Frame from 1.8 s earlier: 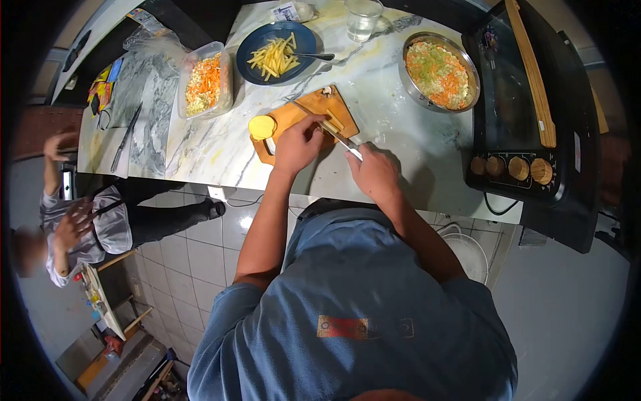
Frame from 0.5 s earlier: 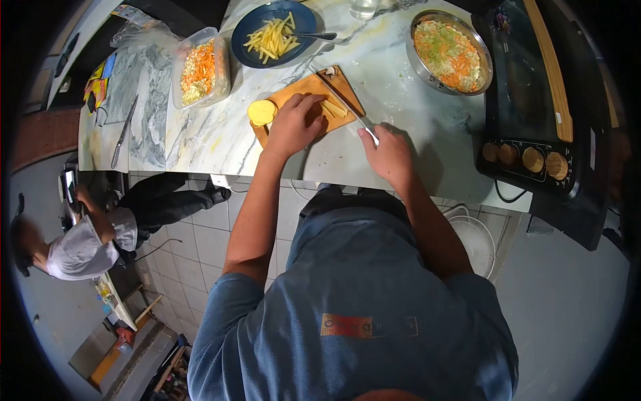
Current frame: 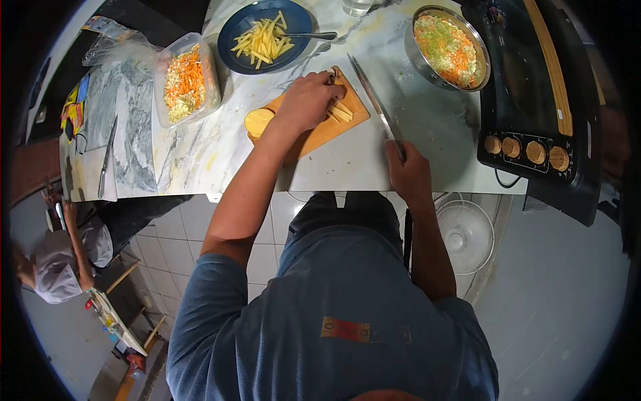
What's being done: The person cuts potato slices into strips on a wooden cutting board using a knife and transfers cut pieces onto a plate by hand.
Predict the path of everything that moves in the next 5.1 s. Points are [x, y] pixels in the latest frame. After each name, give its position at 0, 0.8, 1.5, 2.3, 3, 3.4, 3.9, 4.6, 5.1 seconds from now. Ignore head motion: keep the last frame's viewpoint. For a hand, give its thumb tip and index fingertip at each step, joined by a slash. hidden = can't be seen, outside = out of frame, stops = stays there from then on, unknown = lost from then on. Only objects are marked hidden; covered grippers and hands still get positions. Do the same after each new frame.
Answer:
kitchen knife: [380, 110] [393, 103] [380, 102] stops
bunch of potato strips: [333, 105] [268, 50] hidden hidden hidden hidden hidden hidden hidden
small bunch of potato strips: [344, 109] [344, 109] [344, 109] [347, 106] [335, 90] [311, 81] [272, 62] hidden hidden
potato strip: hidden hidden hidden hidden [342, 117] [342, 117] [342, 117] [342, 111] [266, 47]
left hand: [331, 99]/[339, 95] [273, 49]/[265, 48] [325, 100]/[326, 89] [342, 112]/[339, 105] [332, 96]/[330, 87] [309, 90]/[305, 79] [276, 64]/[262, 54] [338, 111]/[333, 106] [270, 47]/[266, 38]
right hand: [388, 143]/[395, 154] [409, 135]/[416, 147] [398, 135]/[401, 142] stops

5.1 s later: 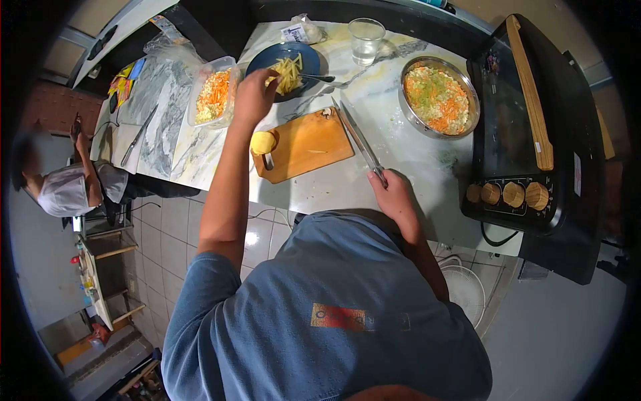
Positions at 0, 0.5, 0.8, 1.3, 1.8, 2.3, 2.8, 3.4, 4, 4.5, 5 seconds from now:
kitchen knife: [362, 143] [360, 145] [359, 145] [359, 145] [353, 145] [331, 146] [335, 144] [339, 143] [338, 139] [342, 136] [341, 134]
potato strip: [317, 151] [318, 152] [315, 151] [269, 79] hidden hidden hidden hidden hidden hidden hidden
left hand: [277, 80]/[276, 73] [313, 155]/[312, 147] [314, 154]/[310, 147] [277, 84]/[267, 76] [287, 118]/[283, 111] [283, 128]/[281, 120] [290, 130]/[289, 121] [284, 204]/[276, 214] [290, 228]/[280, 240] [289, 228]/[280, 236] [280, 222]/[281, 228]
right hand: [370, 174]/[378, 184] [370, 175]/[379, 184] [369, 176]/[378, 185] [370, 176]/[378, 185] [367, 175]/[376, 183] [346, 172]/[360, 183] [352, 174]/[367, 187] [355, 172]/[367, 183] [351, 166]/[364, 177] [354, 164]/[366, 176] [355, 162]/[366, 173]

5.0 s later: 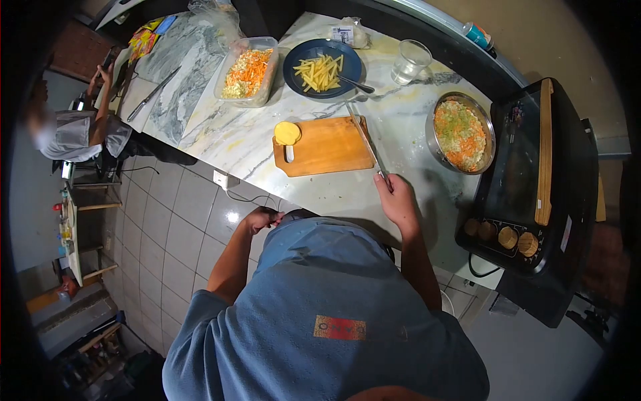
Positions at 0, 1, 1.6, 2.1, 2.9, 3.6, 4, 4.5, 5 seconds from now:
kitchen knife: [370, 146] [373, 147] [380, 151] [386, 152] [378, 150] [376, 153] [365, 154] [363, 149] [368, 149]
round potato slice: [286, 132] [286, 132] [288, 134] [289, 135] [293, 135] [296, 137] [301, 137] [303, 135] [309, 134]
left hand: [283, 213]/[281, 219] [276, 185]/[273, 185] [288, 152]/[282, 127] [288, 146]/[281, 131] [290, 131]/[286, 130] [294, 129]/[292, 130] [301, 125]/[300, 127] [306, 122]/[305, 123] [311, 121]/[309, 120]
right hand: [377, 176]/[383, 188] [381, 177]/[387, 188] [385, 177]/[389, 188] [391, 180]/[395, 191] [386, 181]/[390, 191] [383, 186]/[389, 196] [375, 186]/[382, 196] [374, 180]/[381, 192] [378, 178]/[386, 191]

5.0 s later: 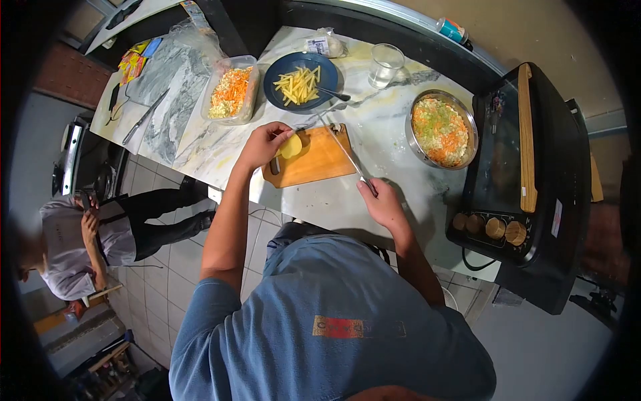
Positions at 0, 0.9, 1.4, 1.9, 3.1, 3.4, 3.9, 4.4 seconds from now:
kitchen knife: [348, 155] [348, 151] [348, 152] [352, 152] [359, 151] stops

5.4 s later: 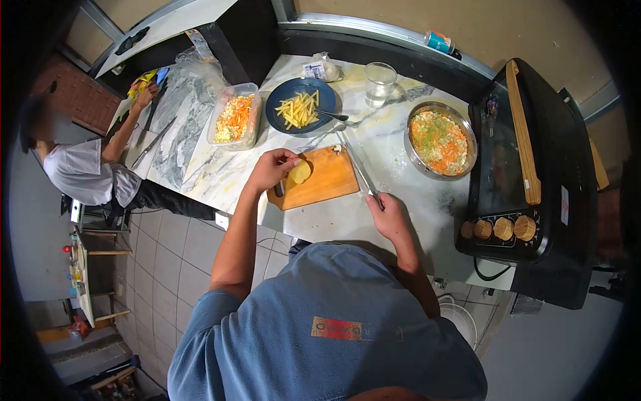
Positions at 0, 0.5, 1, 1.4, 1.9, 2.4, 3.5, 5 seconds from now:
kitchen knife: [361, 170] [360, 171] [360, 171] [361, 171] [359, 174] [357, 175] [324, 177] [322, 179]
round potato slice: [299, 171] [299, 173] [299, 173] [301, 173] [306, 168] [300, 161] [316, 172] [316, 172]
left hand: [299, 162]/[297, 161] [298, 164]/[295, 163] [298, 164]/[296, 163] [300, 165]/[297, 164] [302, 163]/[301, 160] [291, 152]/[292, 151] [317, 188]/[303, 167] [309, 154]/[306, 167]
right hand: [368, 196]/[373, 204] [366, 198]/[372, 205] [366, 197]/[372, 204] [368, 197]/[374, 205] [366, 199]/[373, 206] [365, 199]/[371, 208] [341, 200]/[350, 205] [334, 201]/[345, 206]

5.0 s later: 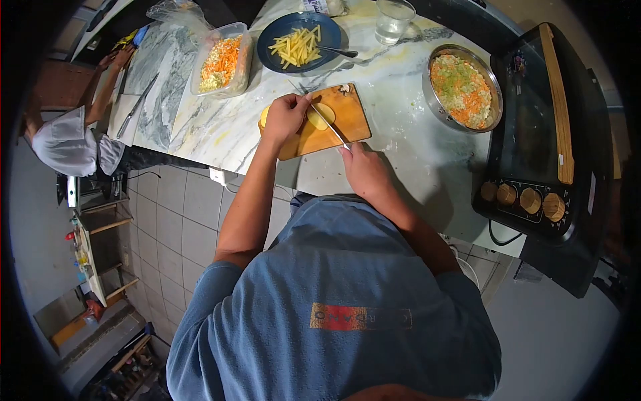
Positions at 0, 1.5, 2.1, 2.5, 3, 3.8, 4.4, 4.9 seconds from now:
kitchen knife: [327, 123] [329, 124] [330, 127] [348, 130] [356, 135] [357, 129] [353, 128] [351, 127]
left hand: [311, 95]/[308, 111] [314, 94]/[308, 106] [308, 115]/[300, 110] [321, 120]/[306, 109] [321, 125]/[301, 114] [322, 120]/[311, 107] [325, 110]/[302, 107] [329, 110]/[310, 114]
right hand: [343, 149]/[354, 155] [338, 150]/[351, 155] [349, 160]/[363, 164] [365, 166]/[376, 169] [366, 162]/[377, 167] stops

